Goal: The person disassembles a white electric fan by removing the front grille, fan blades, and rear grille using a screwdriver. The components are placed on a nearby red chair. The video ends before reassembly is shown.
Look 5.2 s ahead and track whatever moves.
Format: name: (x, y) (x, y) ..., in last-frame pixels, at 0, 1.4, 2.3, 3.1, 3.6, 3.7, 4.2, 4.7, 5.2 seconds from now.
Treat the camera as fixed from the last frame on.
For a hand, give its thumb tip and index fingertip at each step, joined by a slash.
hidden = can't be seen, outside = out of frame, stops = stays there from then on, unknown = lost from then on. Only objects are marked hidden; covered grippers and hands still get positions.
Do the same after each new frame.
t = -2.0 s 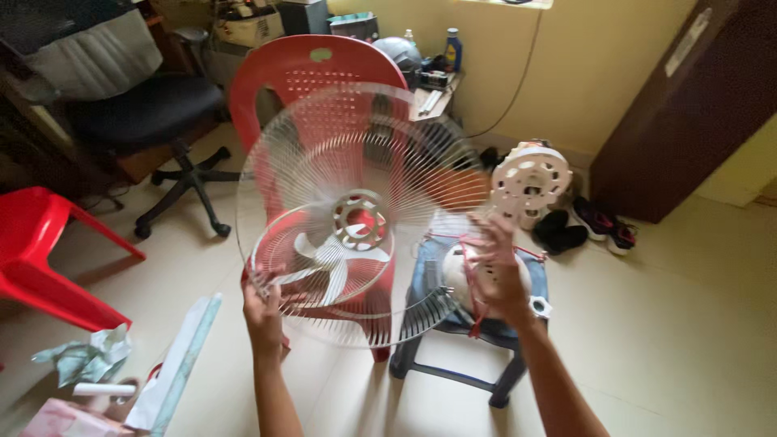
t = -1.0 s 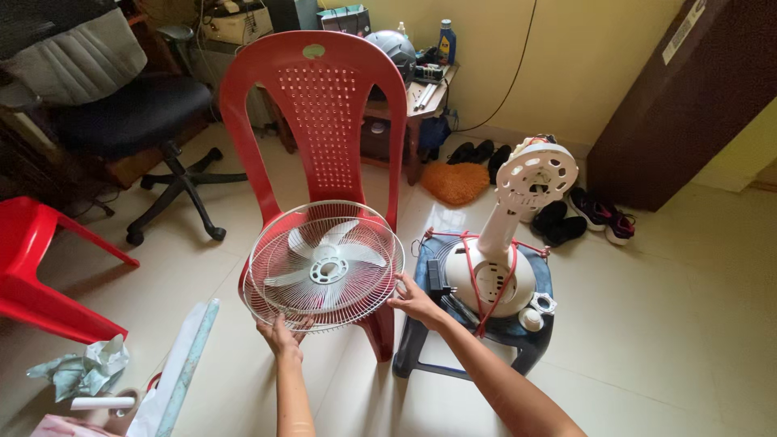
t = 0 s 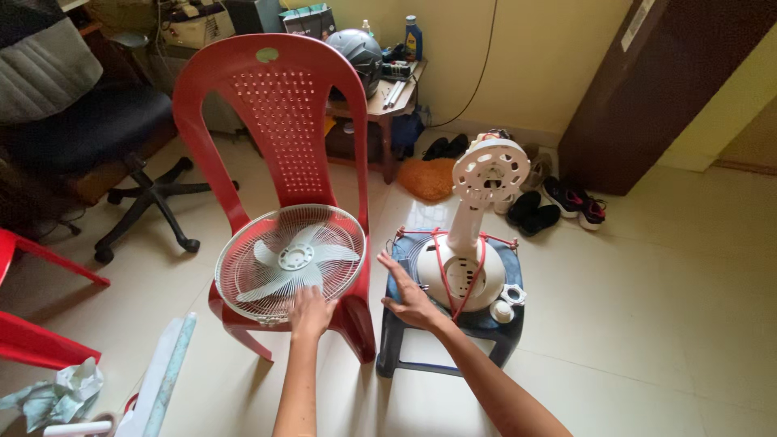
left hand: (336, 302)/(315, 287) (461, 186)/(484, 139) (469, 191)/(491, 138) (469, 193)/(493, 143) (472, 197)/(493, 145) (469, 196)/(494, 144) (465, 194)/(488, 143) (466, 173)/(489, 146) (469, 176)/(490, 145)
right hand: (384, 302)/(379, 256) (515, 170)/(517, 144) (493, 188)/(493, 175) (495, 189)/(498, 175) (516, 195)/(518, 184) (506, 201)/(506, 175) (504, 212)/(503, 184) (444, 220)/(459, 198) (513, 214)/(514, 178)

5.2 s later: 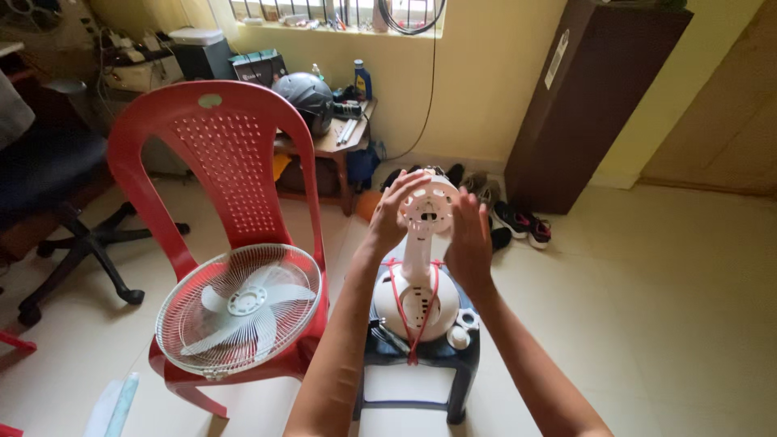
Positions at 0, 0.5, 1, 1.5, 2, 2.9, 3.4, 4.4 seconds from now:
white wire rear fan grille: (246, 301) (246, 301) (246, 301) (246, 301) (246, 301) (246, 301) (228, 273) (341, 250)
left hand: (414, 203)/(429, 174) (423, 208)/(428, 172) (399, 212)/(427, 173) (396, 222)/(417, 170) (352, 293)/(343, 298) (242, 342)/(213, 364) (179, 376)/(164, 363) (258, 319)/(261, 294)
right hand: (458, 235)/(456, 202) (428, 260)/(420, 228) (416, 256)/(398, 234) (454, 243)/(468, 221) (410, 290)/(412, 283) (338, 345)/(333, 327) (337, 290)/(347, 265) (462, 258)/(450, 253)

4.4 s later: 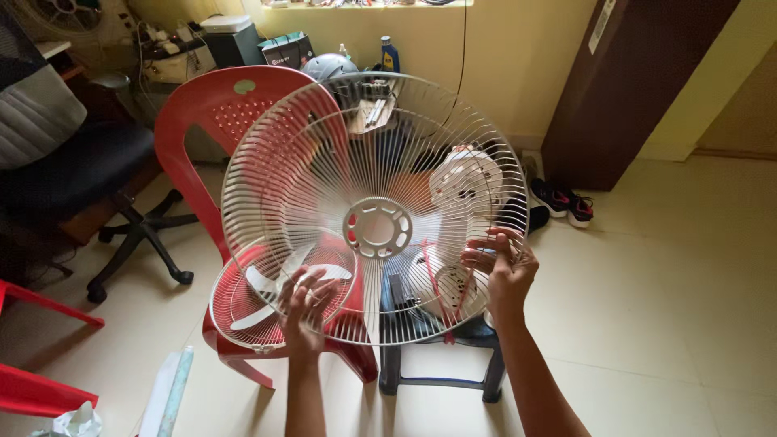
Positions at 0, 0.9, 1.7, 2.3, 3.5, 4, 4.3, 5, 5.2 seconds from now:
white wire rear fan grille: (378, 227) (381, 244) (468, 224) (471, 184) (467, 179) stops
left hand: (300, 293)/(302, 270) (245, 281)/(263, 265) (339, 246)/(347, 235) (347, 209)/(354, 197) (348, 192)/(350, 179) (441, 214)/(431, 198) (461, 200)/(440, 172) stops
right hand: (501, 235)/(488, 231) (502, 240)/(493, 228) (574, 224)/(575, 219) (567, 183)/(569, 178) (566, 180)/(566, 174) (569, 180)/(567, 175) (567, 181)/(563, 178) (473, 178)/(477, 167) (469, 171)/(479, 168)

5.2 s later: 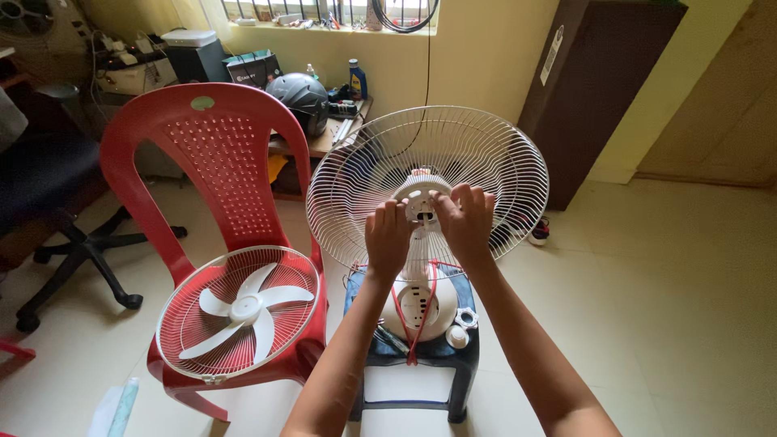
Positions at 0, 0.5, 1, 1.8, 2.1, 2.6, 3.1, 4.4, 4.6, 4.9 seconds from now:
left hand: (424, 225)/(403, 201) (423, 225)/(400, 202) (417, 224)/(413, 194) (410, 219)/(411, 199) (411, 216)/(413, 197) (410, 221)/(412, 197) (416, 220)/(414, 200) (415, 215)/(416, 203) stops
right hand: (428, 200)/(438, 196) (434, 195)/(439, 200) (435, 195)/(436, 199) (438, 194)/(439, 199) (439, 195)/(440, 199) (440, 196)/(440, 199) (440, 198)/(440, 198) (459, 226)/(462, 209) (473, 287)/(479, 289) (474, 329)/(460, 309)

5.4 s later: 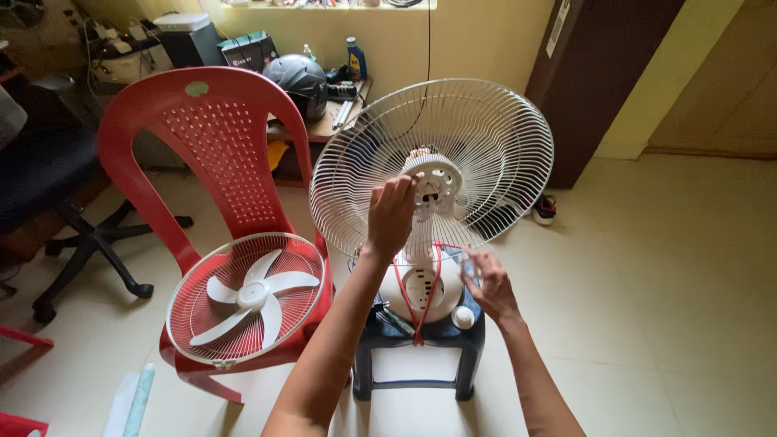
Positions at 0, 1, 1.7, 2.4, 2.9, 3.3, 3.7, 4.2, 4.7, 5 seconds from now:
white plastic lock nut ring: (469, 267) (426, 202) (423, 201) (420, 202) (418, 204) (417, 205) (420, 204) stops
right hand: (464, 274)/(464, 252) (415, 210)/(434, 182) (420, 207)/(430, 186) (421, 206)/(428, 187) (423, 208)/(431, 189) (413, 208)/(431, 185) (412, 205)/(437, 185) (414, 207)/(434, 182) (417, 210)/(437, 178) (415, 202)/(446, 188)

